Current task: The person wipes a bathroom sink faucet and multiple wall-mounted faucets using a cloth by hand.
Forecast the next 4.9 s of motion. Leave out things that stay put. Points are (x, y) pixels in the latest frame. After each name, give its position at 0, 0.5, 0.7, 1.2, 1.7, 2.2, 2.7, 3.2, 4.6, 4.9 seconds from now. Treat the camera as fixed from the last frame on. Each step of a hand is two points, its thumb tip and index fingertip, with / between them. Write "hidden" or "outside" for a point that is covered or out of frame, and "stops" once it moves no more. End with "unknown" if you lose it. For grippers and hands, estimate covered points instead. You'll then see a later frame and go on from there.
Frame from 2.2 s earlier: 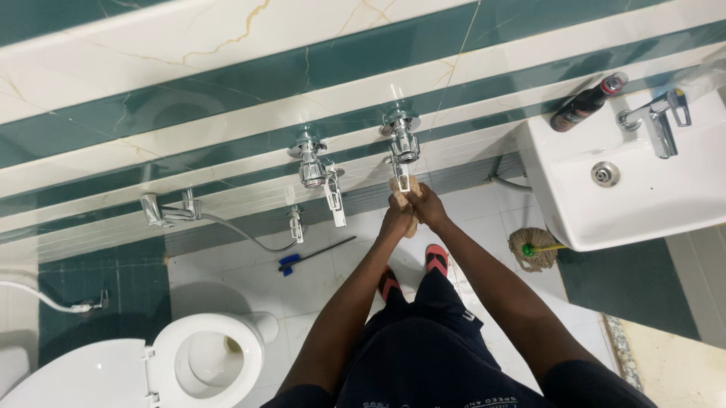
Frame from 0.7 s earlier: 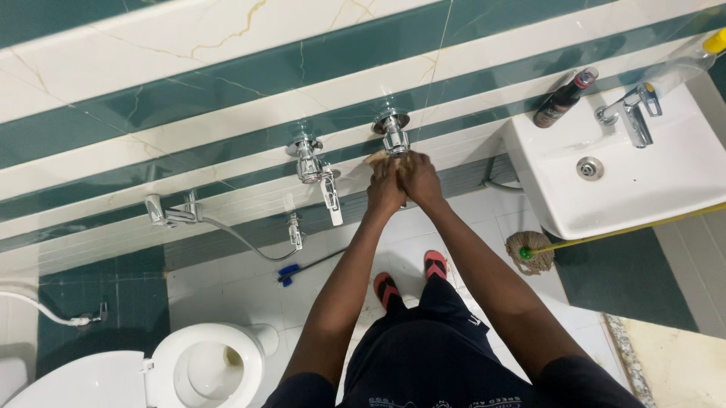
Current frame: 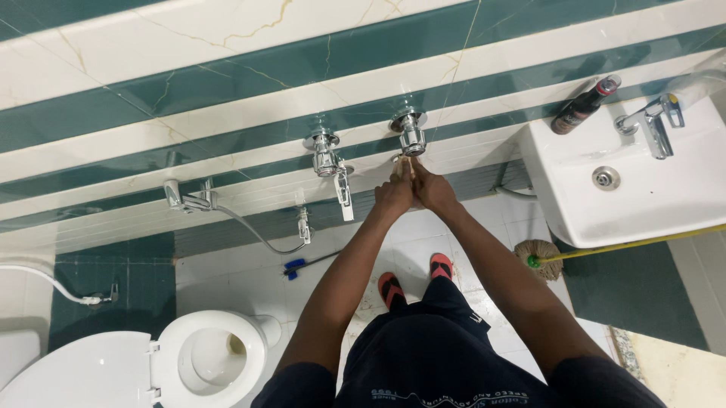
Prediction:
beige checkered cloth: (406, 169) (409, 186) (408, 189) (407, 195) (412, 192) (411, 200) (415, 217) (410, 205) (401, 179) (407, 178)
left hand: (412, 188)/(404, 159) (411, 199)/(407, 171) (417, 218)/(411, 186) (419, 208)/(408, 181) (425, 212)/(400, 182) (420, 211)/(400, 182) (420, 233)/(408, 197) (411, 178)/(398, 165) (408, 196)/(394, 174) (405, 190)/(396, 164)
right hand: (415, 180)/(412, 158) (418, 193)/(416, 173) (420, 201)/(418, 183) (413, 193)/(413, 176) (414, 203)/(415, 196) (416, 193)/(416, 179) (418, 215)/(415, 206) (409, 171)/(406, 168) (404, 189)/(408, 168) (409, 180)/(413, 165)

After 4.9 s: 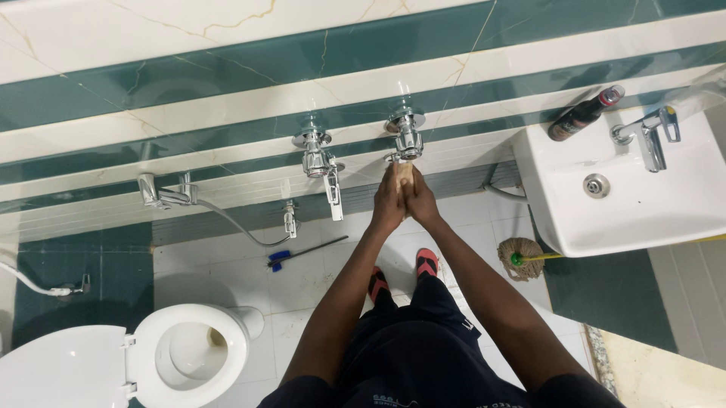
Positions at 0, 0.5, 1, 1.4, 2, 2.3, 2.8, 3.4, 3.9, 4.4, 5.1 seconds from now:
beige checkered cloth: (404, 177) (401, 174) (403, 200) (402, 212) (403, 215) (402, 211) (402, 196) (407, 207) (409, 187) (404, 197) (417, 227)
left hand: (400, 190)/(393, 162) (403, 192)/(392, 168) (399, 203)/(395, 187) (400, 207)/(384, 190) (399, 192)/(392, 189) (399, 187)/(391, 185) (394, 189)/(388, 175) (399, 185)/(395, 178) (404, 192)/(382, 177) (402, 174)/(388, 152) (421, 231)/(395, 209)
right hand: (405, 179)/(410, 164) (404, 178)/(404, 170) (404, 191)/(399, 189) (408, 197)/(417, 201) (410, 188)/(410, 186) (409, 187)/(409, 195) (399, 185)/(406, 174) (408, 180)/(404, 175) (409, 179)/(422, 168) (400, 159)/(401, 156) (423, 227)/(416, 210)

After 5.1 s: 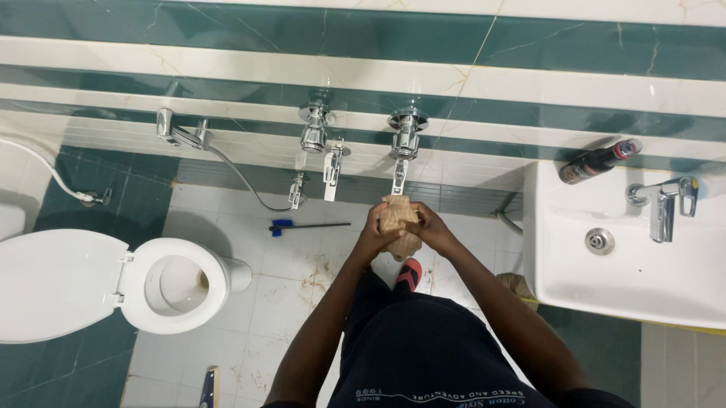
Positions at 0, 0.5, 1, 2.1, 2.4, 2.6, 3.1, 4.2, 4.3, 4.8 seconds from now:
beige checkered cloth: (398, 223) (411, 132) (406, 130) (402, 157) (406, 188) (409, 157) (402, 146) (414, 169) (412, 147) (409, 144)
left hand: (399, 227)/(383, 199) (398, 156)/(379, 119) (414, 143)/(398, 119) (401, 165)/(392, 138) (402, 183)/(402, 157) (407, 174)/(400, 150) (406, 168)/(392, 146) (413, 168)/(406, 150) (400, 153)/(389, 130) (404, 147)/(396, 120)
right hand: (403, 224)/(404, 207) (420, 150)/(458, 107) (418, 148)/(417, 127) (412, 169)/(408, 141) (410, 185)/(404, 165) (423, 173)/(423, 149) (404, 167)/(395, 146) (420, 172)/(424, 141) (426, 156)/(438, 123) (411, 150)/(420, 123)

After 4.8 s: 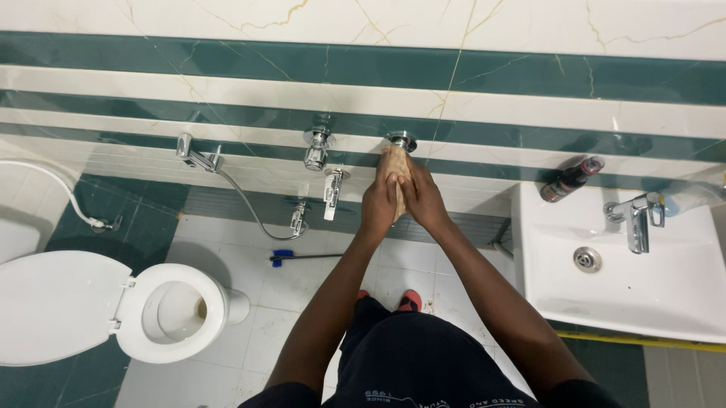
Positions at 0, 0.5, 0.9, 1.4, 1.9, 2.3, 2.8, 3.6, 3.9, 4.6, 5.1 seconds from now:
beige checkered cloth: (397, 172) (408, 195) (396, 153) (394, 175) (394, 221) (389, 228) (355, 226) (330, 212) (353, 218) (336, 207) (345, 213)
left hand: (393, 174)/(385, 151) (392, 177)/(402, 165) (397, 167)/(389, 146) (399, 178)/(389, 154) (389, 213)/(383, 194) (377, 223)/(381, 211) (347, 216)/(344, 198) (311, 203)/(308, 182) (323, 218)/(326, 202) (292, 202)/(292, 204) (320, 227)/(326, 203)
right hand: (399, 177)/(407, 153) (425, 191)/(418, 170) (406, 169)/(418, 147) (399, 189)/(401, 155) (404, 220)/(402, 206) (405, 207)/(393, 202) (366, 219)/(368, 209) (347, 201)/(342, 203) (358, 191)/(357, 190) (383, 212)/(390, 214) (353, 214)/(354, 211)

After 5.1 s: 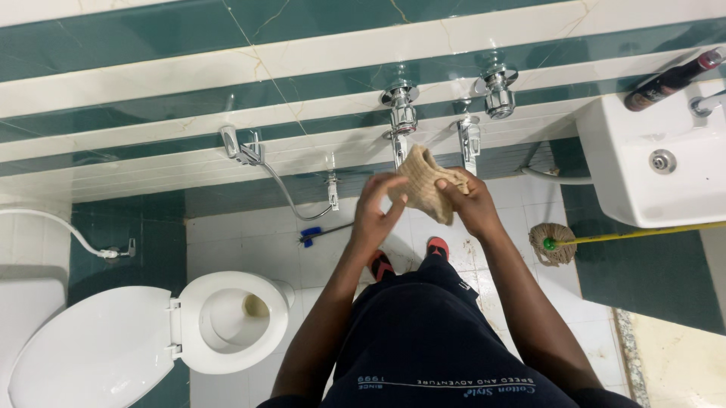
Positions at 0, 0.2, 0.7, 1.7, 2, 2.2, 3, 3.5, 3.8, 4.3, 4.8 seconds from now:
beige checkered cloth: (428, 184) (432, 204) (403, 119) (404, 123) (398, 144) (414, 125) (413, 157) (403, 124) (403, 147) (404, 138) (398, 150)
left hand: (409, 205)/(406, 177) (413, 219)/(404, 185) (394, 119)/(367, 94) (404, 129)/(389, 98) (396, 150)/(380, 119) (409, 160)/(382, 134) (400, 171)/(388, 138) (402, 146)/(388, 115) (399, 167)/(391, 141) (395, 155)/(392, 119) (396, 174)/(389, 143)
right hand: (440, 183)/(435, 180) (450, 181)/(444, 177) (441, 125)/(471, 102) (411, 115)/(421, 91) (405, 135)/(401, 113) (379, 136)/(376, 126) (428, 139)/(437, 126) (393, 125)/(411, 110) (410, 159)/(418, 128) (404, 139)/(415, 109) (399, 161)/(394, 130)

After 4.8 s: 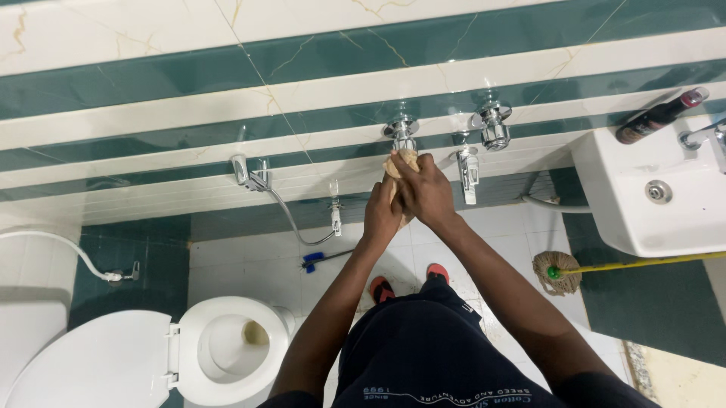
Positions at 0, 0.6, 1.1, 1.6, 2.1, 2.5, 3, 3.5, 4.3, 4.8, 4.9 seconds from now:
beige checkered cloth: (400, 172) (410, 173) (408, 172) (415, 158) (407, 144) (403, 134) (409, 137) (407, 143) (403, 148) (405, 168) (406, 169)
left hand: (399, 195)/(391, 165) (400, 196)/(394, 165) (401, 198)/(392, 169) (411, 191)/(390, 155) (402, 167)/(388, 138) (406, 157)/(394, 124) (403, 166)/(389, 138) (401, 166)/(396, 132) (409, 173)/(395, 149) (401, 177)/(393, 157) (405, 179)/(394, 157)
right hand: (401, 183)/(396, 154) (413, 178)/(421, 164) (408, 177)/(419, 155) (427, 160)/(438, 140) (406, 150)/(420, 139) (413, 133)/(417, 131) (405, 157)/(408, 134) (405, 151)/(413, 130) (392, 166)/(400, 132) (412, 146)/(406, 130) (413, 147)/(410, 129)

